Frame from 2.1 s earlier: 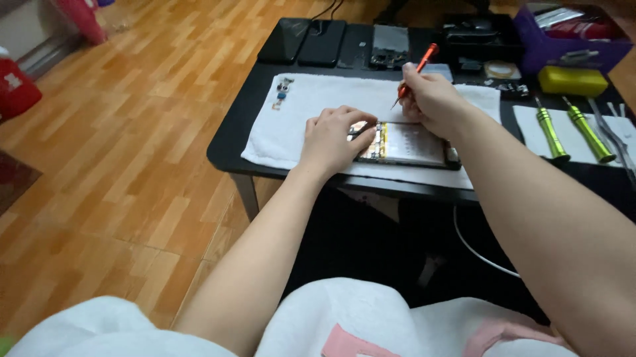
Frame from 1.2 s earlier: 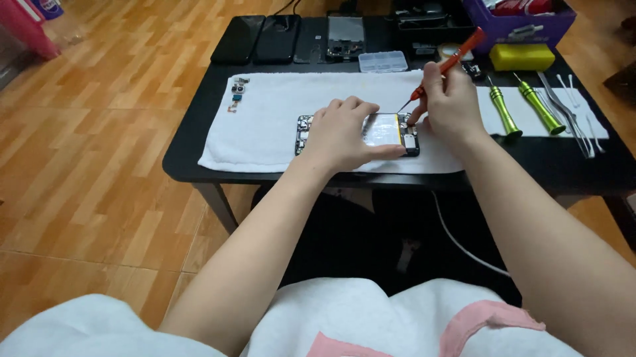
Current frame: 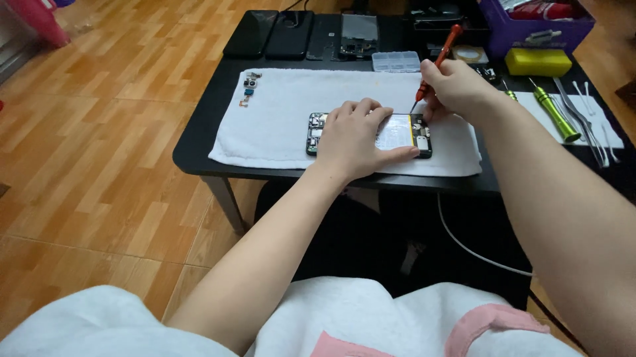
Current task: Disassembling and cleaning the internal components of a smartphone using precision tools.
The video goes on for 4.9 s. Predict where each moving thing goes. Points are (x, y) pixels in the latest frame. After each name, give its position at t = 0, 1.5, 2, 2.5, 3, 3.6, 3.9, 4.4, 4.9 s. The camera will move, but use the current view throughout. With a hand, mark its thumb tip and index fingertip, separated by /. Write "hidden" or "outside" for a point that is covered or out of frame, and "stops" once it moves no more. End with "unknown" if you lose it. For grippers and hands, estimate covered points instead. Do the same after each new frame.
red precision screwdriver: (437, 65) (439, 84) (438, 86) (440, 87) (463, 77) (462, 77) (461, 76) (466, 77) (458, 77)
white phone battery with yellow edge: (391, 132) (391, 132) (391, 132) (395, 132) (395, 129) (395, 125) (392, 115) (347, 73) (348, 31)
left hand: (417, 150)/(391, 111) (417, 153)/(390, 111) (424, 156)/(394, 112) (424, 151)/(392, 112) (424, 147)/(390, 113) (424, 141)/(390, 111) (422, 127)/(387, 103) (319, 28)/(362, 59) outside/(363, 25)
right hand: (423, 61)/(422, 86) (421, 88)/(424, 102) (421, 88)/(424, 100) (425, 83)/(427, 98) (445, 66)/(435, 78) (446, 73)/(435, 82) (447, 73)/(437, 81) (447, 74)/(437, 83) (442, 72)/(432, 85)

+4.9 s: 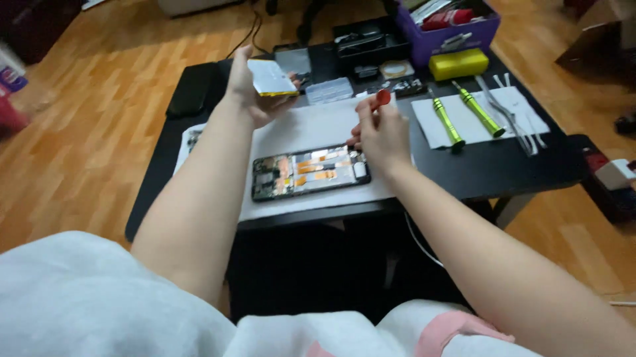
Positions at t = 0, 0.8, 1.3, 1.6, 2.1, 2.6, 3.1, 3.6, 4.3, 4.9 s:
red precision screwdriver: (378, 101) (373, 116) (371, 122) (372, 123) (379, 111) (383, 111) (382, 109) (383, 108) (268, 114) (273, 114)
white phone battery with yellow edge: (271, 77) (299, 54) (302, 59) (304, 61) (297, 66) stops
left hand: (251, 47)/(285, 69) (310, 41)/(280, 48) (318, 59)/(280, 58) (321, 60)/(284, 59) (283, 69)/(264, 75) (244, 164)/(258, 149) (224, 178)/(242, 158) (240, 169)/(248, 161) (241, 170)/(253, 161) (243, 169)/(254, 162)
right hand: (361, 100)/(358, 112) (359, 99)/(352, 106) (355, 107)/(349, 110) (357, 105)/(349, 112) (362, 99)/(353, 104) (367, 103)/(371, 102) (367, 102)/(365, 105) (375, 95)/(371, 111) (261, 101)/(266, 126) (259, 106)/(266, 126)

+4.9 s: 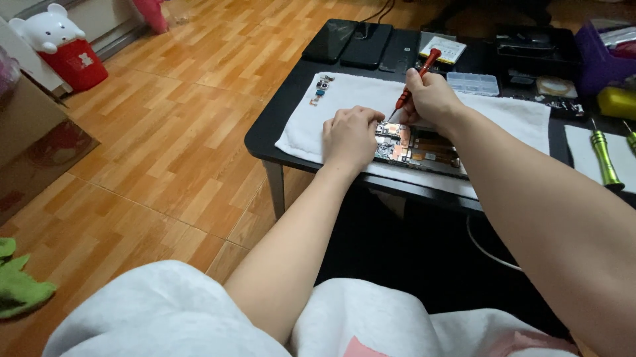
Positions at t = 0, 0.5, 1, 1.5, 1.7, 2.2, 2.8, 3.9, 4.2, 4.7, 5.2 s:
red precision screwdriver: (415, 82) (415, 82) (414, 83) (415, 85) (414, 86) (416, 84) (414, 84) (417, 84) (429, 76) (545, 100) (556, 109)
left hand: (373, 121)/(383, 120) (374, 120)/(384, 118) (373, 122)/(384, 118) (372, 121)/(384, 119) (372, 122)/(386, 120) (372, 120)/(385, 122) (379, 120)/(388, 120) (381, 119)/(387, 119) (378, 121)/(390, 123) (390, 122)/(390, 124) (390, 116)/(391, 116)
right hand: (407, 70)/(401, 92) (412, 70)/(405, 92) (412, 71)/(404, 95) (412, 71)/(405, 98) (412, 72)/(404, 100) (412, 71)/(404, 95) (410, 72)/(404, 98) (412, 70)/(405, 95) (429, 61)/(420, 83) (551, 82)/(526, 107) (565, 89)/(536, 110)

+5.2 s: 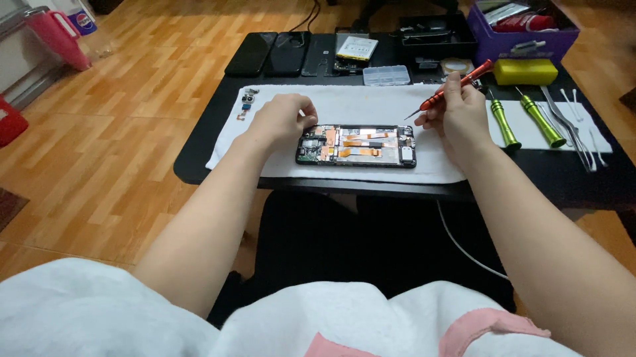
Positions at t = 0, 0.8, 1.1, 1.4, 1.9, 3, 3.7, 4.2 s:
left hand: (313, 119)/(315, 119) (311, 119)/(312, 129) (311, 118)/(312, 129) (310, 117)/(310, 129) (306, 109)/(307, 120) (385, 122)/(387, 128) (389, 128)/(386, 130) (386, 123)/(384, 130)

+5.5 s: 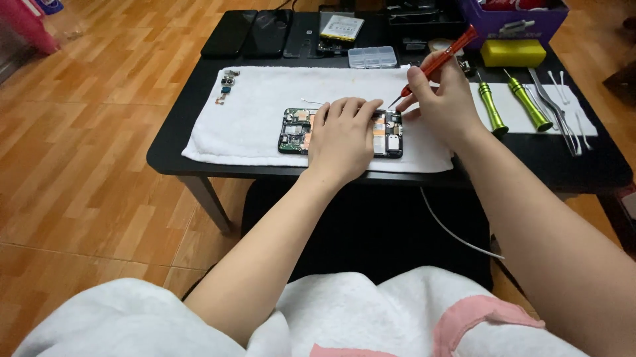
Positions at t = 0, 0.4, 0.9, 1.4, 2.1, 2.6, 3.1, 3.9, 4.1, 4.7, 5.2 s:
red precision screwdriver: (435, 64) (424, 62) (402, 61) (404, 60) (408, 67) stops
left hand: (369, 121)/(380, 102) (367, 124)/(380, 114) (368, 125)/(379, 116) (375, 129)/(379, 118) (375, 133)/(381, 126) stops
right hand: (409, 68)/(421, 72) (398, 71)/(409, 75) (382, 87)/(390, 91) (376, 63)/(389, 94) (387, 102)/(387, 102) (380, 85)/(393, 97) (388, 104)/(385, 106) (376, 98)/(380, 107) (376, 75)/(392, 95) (370, 80)/(385, 102) (387, 105)/(390, 99)

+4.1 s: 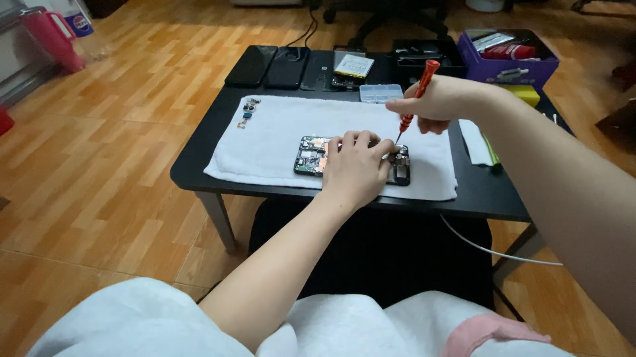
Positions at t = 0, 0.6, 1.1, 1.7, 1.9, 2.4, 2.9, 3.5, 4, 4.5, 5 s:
right hand: (389, 107)/(403, 125) (385, 112)/(397, 132) (399, 134)/(401, 129) (391, 115)/(406, 129) (398, 131)/(402, 131) (375, 111)/(397, 139) (394, 136)/(396, 134) (385, 126)/(392, 139) (382, 129)/(386, 131) (377, 119)/(382, 129) (378, 110)/(376, 124)

